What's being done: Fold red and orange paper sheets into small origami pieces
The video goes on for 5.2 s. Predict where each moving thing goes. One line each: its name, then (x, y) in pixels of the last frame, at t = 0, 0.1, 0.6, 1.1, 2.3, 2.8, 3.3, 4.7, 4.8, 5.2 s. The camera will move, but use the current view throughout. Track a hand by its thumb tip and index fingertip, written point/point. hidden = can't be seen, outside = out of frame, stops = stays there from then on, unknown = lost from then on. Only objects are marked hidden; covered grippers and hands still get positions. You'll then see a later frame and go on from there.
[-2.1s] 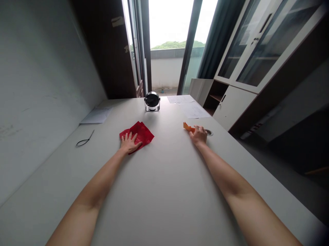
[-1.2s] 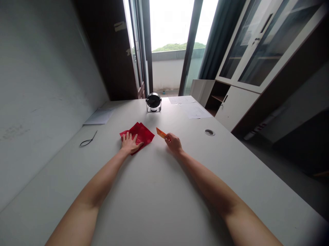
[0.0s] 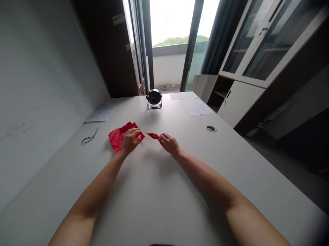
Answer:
orange paper sheet: (154, 136) (153, 136) (153, 141) (154, 141) (155, 142) (156, 141) (160, 136) stops
left hand: (140, 136)/(141, 132) (146, 137)/(148, 134) (149, 142)/(150, 143) (152, 144)/(151, 145) (147, 138)/(148, 141) (148, 138)/(149, 141) (151, 139)/(151, 143) (157, 145)/(156, 140) (157, 144)/(155, 140) (157, 145)/(157, 142)
right hand: (160, 140)/(159, 141) (160, 141)/(159, 142) (159, 143)/(157, 144) (159, 143)/(157, 144) (158, 142)/(161, 139) (159, 142)/(161, 142) (167, 133)/(168, 136) stops

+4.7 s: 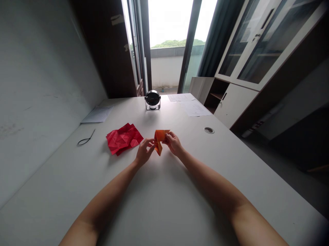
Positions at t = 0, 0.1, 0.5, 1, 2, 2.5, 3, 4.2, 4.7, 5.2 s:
orange paper sheet: (159, 139) (159, 139) (159, 139) (154, 142) (155, 138) (153, 135) (153, 137) (157, 136) (156, 144) (154, 142)
left hand: (156, 146)/(155, 141) (156, 146)/(154, 142) (157, 146)/(156, 144) (154, 145)/(153, 146) (152, 143)/(152, 144) (152, 142)/(149, 143) (150, 144)/(149, 145) (138, 139)/(138, 140) (144, 138)/(144, 136) (143, 137)/(144, 137)
right hand: (166, 134)/(167, 136) (166, 134)/(167, 136) (166, 134)/(167, 136) (159, 140)/(162, 141) (159, 142)/(159, 145) (162, 138)/(161, 141) (160, 140)/(159, 143) (177, 131)/(174, 132) (171, 131)/(168, 132) (164, 136)/(161, 136)

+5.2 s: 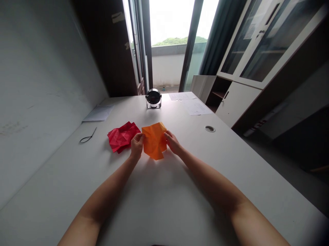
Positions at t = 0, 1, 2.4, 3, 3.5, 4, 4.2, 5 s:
orange paper sheet: (154, 140) (125, 136) (122, 137) (123, 136) (123, 137) (115, 137) (115, 137) (108, 135)
creased red paper: (123, 137) (123, 137) (123, 137) (123, 137) (121, 147) (124, 131) (125, 130) (118, 132)
black looped zip tie: (87, 138) (87, 138) (92, 138) (96, 139) (100, 138) (97, 136) (93, 135) (93, 135)
left hand: (144, 136)/(144, 135) (110, 133)/(106, 129) (91, 142)/(91, 141) (92, 143)/(95, 141) (101, 143)/(101, 142) (94, 140)/(96, 139) (110, 142)/(110, 140) (130, 144)/(129, 136)
right hand: (165, 134)/(162, 134) (139, 132)/(138, 127) (137, 144)/(135, 140) (138, 142)/(135, 140) (137, 142)/(135, 141) (130, 146)/(126, 143) (130, 147)/(126, 143) (158, 151)/(155, 150)

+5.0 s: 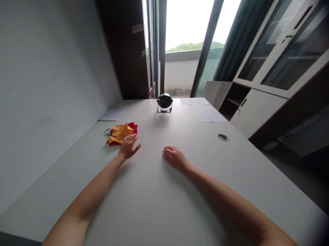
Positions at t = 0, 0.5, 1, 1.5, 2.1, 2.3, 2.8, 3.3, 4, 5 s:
orange paper sheet: (120, 133) (120, 133) (120, 133) (120, 133) (120, 133) (120, 133) (120, 133) (119, 132) (160, 146) (165, 154)
left hand: (140, 145)/(139, 137) (154, 155)/(153, 142) (157, 160)/(158, 146) unknown
right hand: (166, 155)/(164, 154) (163, 159)/(163, 145) (162, 161)/(163, 147) (163, 161)/(163, 147) (163, 161)/(163, 146) (163, 161)/(163, 147) (165, 156)/(164, 144) (166, 155)/(165, 146) (179, 143)/(177, 141) (172, 152)/(173, 158)

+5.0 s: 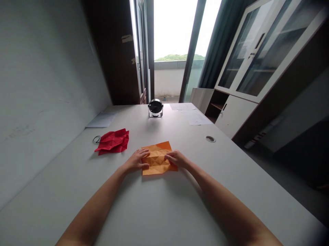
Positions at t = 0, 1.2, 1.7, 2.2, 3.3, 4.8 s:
orange paper sheet: (158, 159) (153, 156) (152, 154) (150, 157) (150, 156) (154, 150)
left hand: (149, 166)/(151, 154) (141, 148)/(142, 149) (139, 147)/(139, 149) unknown
right hand: (165, 157)/(166, 162) (166, 152)/(165, 147) (170, 148)/(168, 147) (166, 158)/(165, 156) (166, 155)/(166, 155) (171, 148)/(170, 147)

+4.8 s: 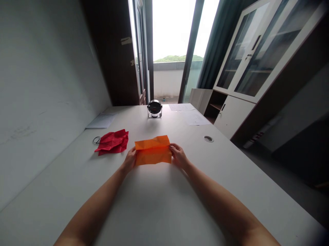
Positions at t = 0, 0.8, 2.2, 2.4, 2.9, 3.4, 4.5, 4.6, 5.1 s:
orange paper sheet: (153, 150) (154, 155) (159, 155) (159, 156) (158, 158) (153, 157) (158, 157) (158, 157) (152, 151)
left hand: (141, 149)/(141, 148) (144, 153)/(143, 150) (153, 159)/(151, 158) (154, 161)/(154, 150) (153, 159)/(155, 157) (151, 156)/(152, 154) (151, 161)/(156, 156) (152, 163)/(156, 155) (152, 161)/(150, 150)
right hand: (170, 148)/(169, 147) (165, 153)/(165, 145) (169, 148)/(168, 148) (168, 148)/(167, 149) (165, 150)/(163, 151) (159, 156)/(156, 155) (162, 154)/(165, 157) (163, 154)/(165, 155) (157, 162)/(154, 154)

